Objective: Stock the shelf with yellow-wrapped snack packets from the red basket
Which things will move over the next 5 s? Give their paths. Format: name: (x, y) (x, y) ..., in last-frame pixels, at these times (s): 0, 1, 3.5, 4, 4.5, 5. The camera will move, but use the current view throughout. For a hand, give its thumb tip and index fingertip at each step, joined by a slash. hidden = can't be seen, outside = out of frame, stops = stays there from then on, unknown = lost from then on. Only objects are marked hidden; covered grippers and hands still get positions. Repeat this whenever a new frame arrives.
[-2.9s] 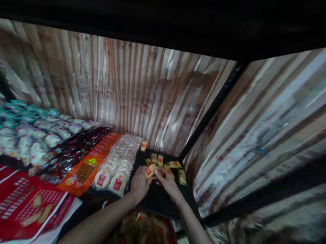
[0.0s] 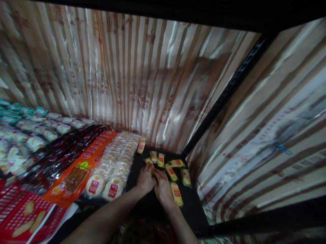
yellow snack packet: (150, 163) (152, 177) (138, 147) stops
left hand: (151, 176)/(153, 165) (151, 180)/(147, 175) unknown
right hand: (155, 177)/(151, 170) (155, 191)/(150, 181) (140, 150)/(142, 144) (140, 148)/(142, 144) (147, 158)/(145, 156) (148, 163)/(145, 162)

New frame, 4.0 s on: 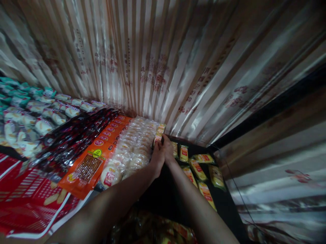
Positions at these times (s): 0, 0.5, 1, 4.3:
yellow snack packet: (175, 149) (173, 147) hidden (157, 142)
right hand: (159, 140)/(161, 135) (167, 152)/(165, 149) (171, 162)/(167, 159) (165, 148)/(165, 141)

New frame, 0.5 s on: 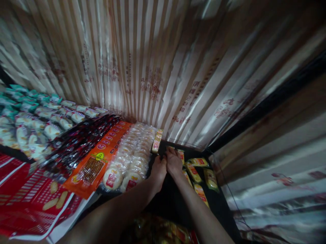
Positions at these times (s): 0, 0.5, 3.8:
yellow snack packet: (171, 150) hidden (156, 145)
left hand: (164, 159)/(164, 156) (170, 179)/(167, 167) (163, 154)/(160, 149)
right hand: (166, 155)/(164, 152) (169, 163)/(165, 161) (164, 151)/(164, 144)

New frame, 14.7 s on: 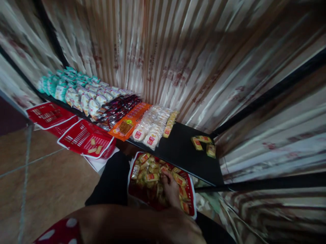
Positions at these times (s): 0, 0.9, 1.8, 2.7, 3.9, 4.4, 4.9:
yellow snack packet: hidden hidden (163, 184) (173, 153) (167, 133) stops
right hand: (164, 175)/(162, 173) (157, 164)/(153, 161) (167, 189)/(166, 183) (173, 158)/(172, 157) (169, 141)/(172, 134) (171, 147)/(173, 140) (159, 179)/(157, 173)

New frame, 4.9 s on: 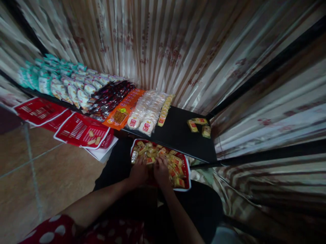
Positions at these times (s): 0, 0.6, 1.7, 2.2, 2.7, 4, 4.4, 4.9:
yellow snack packet: (150, 161) (150, 162) (164, 126) (161, 124) stops
left hand: (146, 169)/(149, 161) (145, 166)/(146, 160) (160, 138)/(163, 131) (160, 134)/(162, 128) (162, 135)/(163, 129) (150, 152)/(154, 150) (157, 157)/(160, 162) (158, 160)/(159, 154)
right hand: (156, 162)/(154, 157) (154, 163)/(154, 158) (164, 130)/(165, 128) (163, 127)/(165, 124) (163, 129)/(166, 123) (158, 157)/(155, 151) unknown

